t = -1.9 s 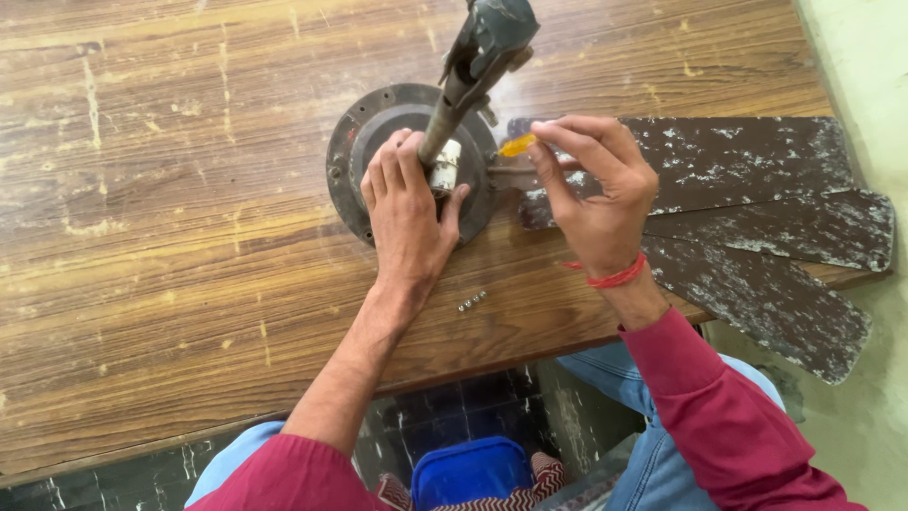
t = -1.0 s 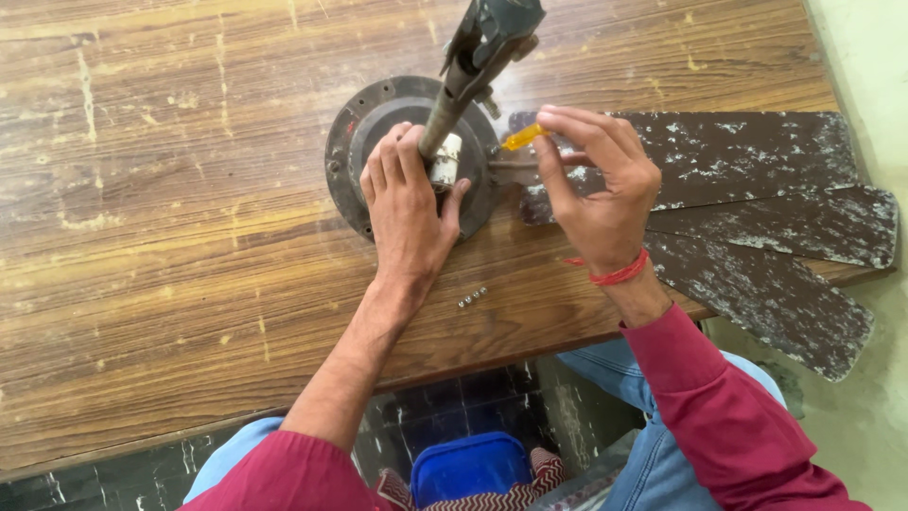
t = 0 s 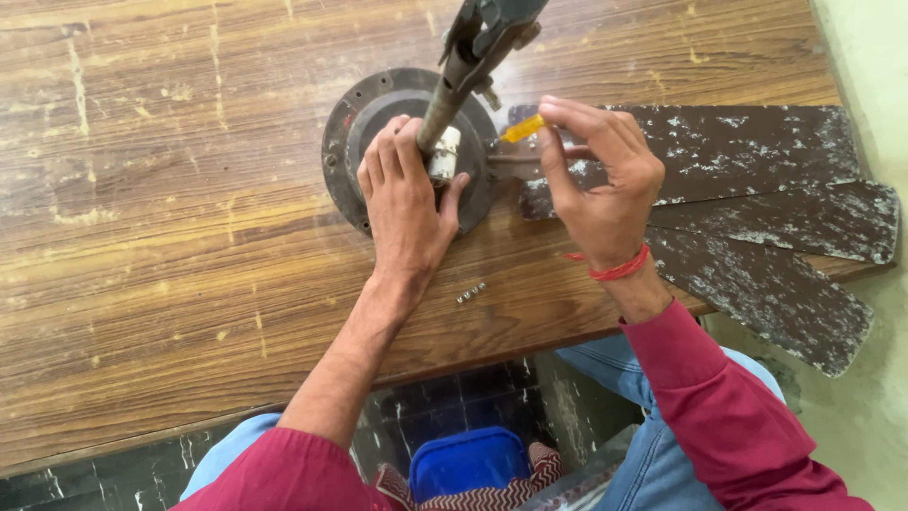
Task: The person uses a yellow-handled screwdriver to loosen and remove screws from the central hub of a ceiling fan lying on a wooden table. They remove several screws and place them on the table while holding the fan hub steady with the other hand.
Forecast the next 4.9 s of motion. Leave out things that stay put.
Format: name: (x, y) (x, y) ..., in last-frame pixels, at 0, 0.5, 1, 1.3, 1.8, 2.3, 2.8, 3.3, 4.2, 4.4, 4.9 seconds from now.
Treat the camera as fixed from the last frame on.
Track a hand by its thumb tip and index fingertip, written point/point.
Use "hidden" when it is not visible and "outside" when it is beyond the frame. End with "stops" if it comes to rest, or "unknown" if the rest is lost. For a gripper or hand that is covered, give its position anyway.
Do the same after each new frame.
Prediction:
yellow-handled screwdriver: (524, 129) (524, 130) (524, 130) (519, 130) (509, 134) (553, 120) (552, 119) (551, 118) hidden hidden hidden
small metal screw: (494, 143) (494, 144) (492, 144) (490, 144) (490, 145) (492, 143) (492, 142) (491, 195) (491, 287) stops
right hand: (541, 131)/(540, 111) (543, 130)/(544, 106) (540, 130)/(544, 108) (542, 131)/(542, 108) (525, 141)/(528, 119) (582, 103)/(582, 79) (486, 157)/(488, 127) (510, 110)/(511, 99) (501, 291)/(498, 279) (502, 290)/(498, 280) (505, 282)/(497, 273)

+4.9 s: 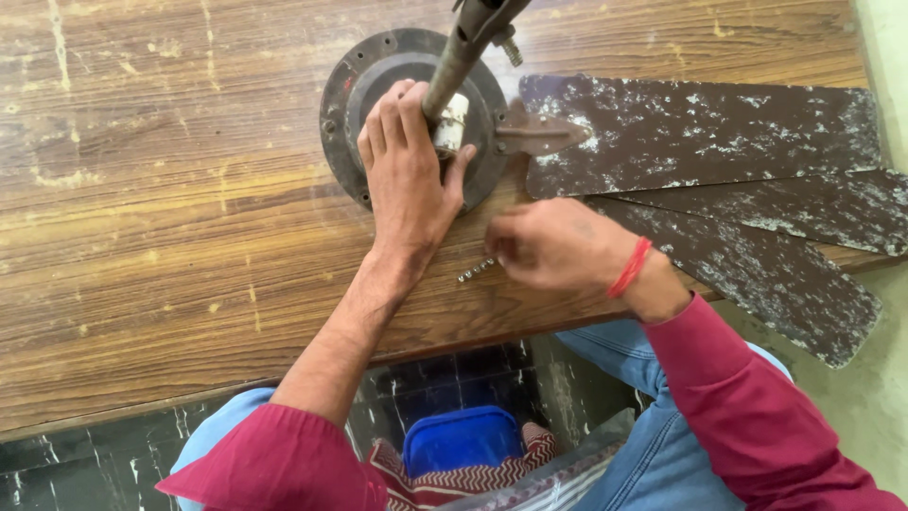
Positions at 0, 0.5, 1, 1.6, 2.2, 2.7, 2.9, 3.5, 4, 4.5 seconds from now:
yellow-handled screwdriver: hidden (554, 125) (535, 125) (523, 133) (517, 130) (522, 123) stops
right hand: (508, 258)/(499, 249) (559, 108)/(556, 101) (538, 112)/(541, 103) (526, 134)/(502, 100) (528, 127)/(528, 103) (543, 114)/(540, 94) (541, 116)/(541, 98) (554, 111)/(550, 95) stops

